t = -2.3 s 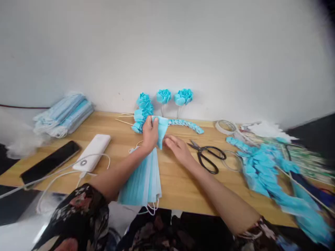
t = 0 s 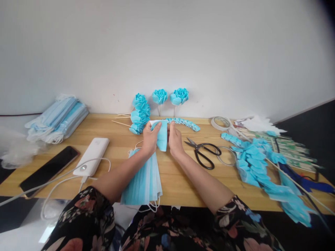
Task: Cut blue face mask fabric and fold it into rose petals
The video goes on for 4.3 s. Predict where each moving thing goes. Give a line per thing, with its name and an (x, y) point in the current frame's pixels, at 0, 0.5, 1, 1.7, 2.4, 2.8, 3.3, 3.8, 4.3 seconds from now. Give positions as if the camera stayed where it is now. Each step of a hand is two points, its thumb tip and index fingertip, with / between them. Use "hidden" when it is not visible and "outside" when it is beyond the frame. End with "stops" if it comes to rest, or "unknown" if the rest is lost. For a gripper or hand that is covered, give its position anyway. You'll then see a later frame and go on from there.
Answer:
folded blue mask fabric piece: (163, 135) (160, 132) (156, 131) (152, 127) stops
black-handled scissors: (203, 151) (203, 151) (200, 150) (183, 148) (179, 158) (178, 158) (177, 156) (176, 158) (180, 160)
left hand: (161, 122)/(158, 124) (156, 120)/(153, 122) (154, 118)/(152, 120) (148, 115)/(147, 117) (145, 115)/(146, 116) stops
right hand: (173, 121)/(167, 134) (161, 148)/(164, 160) (205, 156)/(200, 145) (190, 142)/(170, 146) (178, 149)/(166, 157) (177, 149)/(165, 156) (174, 147)/(162, 153) (173, 149)/(161, 154) (176, 149)/(164, 153)

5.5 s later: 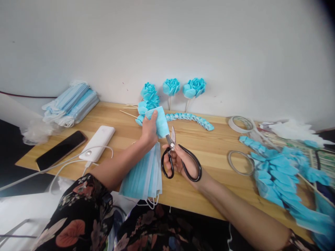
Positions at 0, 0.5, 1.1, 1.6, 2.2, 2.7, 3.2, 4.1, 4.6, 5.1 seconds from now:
black-handled scissors: (178, 155) (179, 151) (182, 153) (182, 154) (179, 155) (182, 155) (181, 155) (181, 157) (184, 156) (195, 146)
left hand: (156, 110)/(157, 110) (156, 109)/(157, 111) (156, 110)/(157, 111) (157, 110)/(157, 110) (158, 110)/(158, 110) (158, 111)/(158, 111) (157, 110)/(158, 110) (158, 110)/(159, 111) (159, 109)/(160, 116) (161, 109)/(162, 115)
right hand: (174, 143)/(162, 145) (179, 138)/(167, 146) (182, 141)/(170, 148) (179, 143)/(169, 149) (185, 144)/(165, 145) (180, 144)/(168, 145) (180, 145)/(166, 141) (178, 147)/(166, 137) (180, 145)/(172, 131) (188, 140)/(184, 126)

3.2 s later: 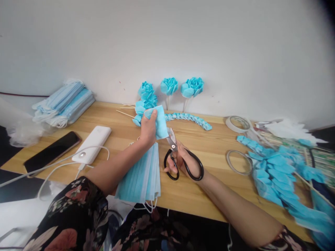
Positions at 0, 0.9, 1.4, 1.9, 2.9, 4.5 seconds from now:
black-handled scissors: (180, 155) (180, 157) (183, 156) (194, 145) (183, 156) (182, 156)
right hand: (178, 144)/(164, 141) (177, 147)/(164, 137) (179, 145)/(170, 131) (187, 139)/(182, 125) (179, 141)/(167, 132) (177, 145)/(167, 132)

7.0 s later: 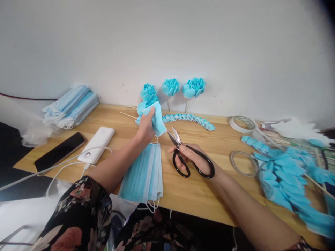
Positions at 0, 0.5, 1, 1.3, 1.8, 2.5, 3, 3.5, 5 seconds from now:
folded blue mask fabric piece: hidden (160, 121) (167, 125) (168, 127) (170, 128) (172, 126) (162, 122) (161, 120) (164, 122)
black-handled scissors: (187, 154) (191, 146) (193, 144) (191, 144) (192, 145) (193, 144) (193, 148) (187, 151) (186, 151)
right hand: (179, 146)/(169, 152) (179, 142)/(178, 137) (179, 143)/(183, 135) (177, 143)/(182, 134) (179, 143)/(183, 135) (183, 140)/(183, 125) (189, 140)/(174, 140) (181, 145)/(168, 145) (182, 143)/(169, 144)

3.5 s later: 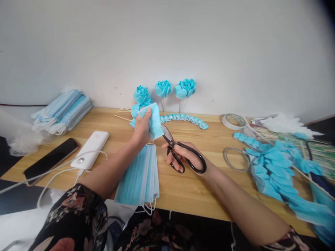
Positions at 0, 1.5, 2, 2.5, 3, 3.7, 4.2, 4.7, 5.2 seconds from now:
folded blue mask fabric piece: (155, 121) (157, 123) (158, 123) (159, 124) (156, 120) (166, 128) (164, 129) (159, 127) (161, 127)
black-handled scissors: (181, 151) (180, 150) (179, 150) (179, 151) (188, 141) (192, 138) (185, 143) stops
left hand: (151, 106)/(151, 110) (151, 108)/(150, 111) (150, 108)/(149, 111) (153, 109)/(152, 111) (148, 107)/(148, 109) (162, 114)/(163, 115) (161, 113)/(160, 119) (155, 110)/(157, 118) (153, 112)/(156, 114)
right hand: (175, 145)/(163, 146) (175, 142)/(163, 144) (182, 140)/(163, 146) (182, 141)/(163, 147) (177, 140)/(176, 132) (179, 139)/(182, 128) (174, 145)/(174, 134) (171, 146)/(172, 135) (171, 144)/(174, 133)

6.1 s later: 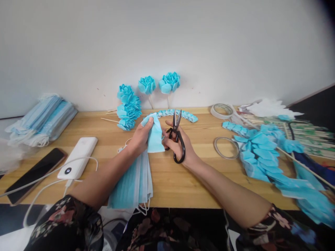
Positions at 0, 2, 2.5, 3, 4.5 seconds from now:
folded blue mask fabric piece: (154, 134) (143, 122) (143, 121) (147, 121) (149, 118)
black-handled scissors: (175, 137) (169, 150) (168, 150) (170, 147) (174, 143)
left hand: (154, 117)/(158, 123) (134, 107)/(139, 111) (134, 107)/(138, 109) (142, 110)/(144, 109) (153, 119)/(152, 110)
right hand: (163, 140)/(165, 123) (160, 142)/(150, 150) (160, 142)/(149, 149) (163, 138)/(152, 144) (166, 134)/(155, 139)

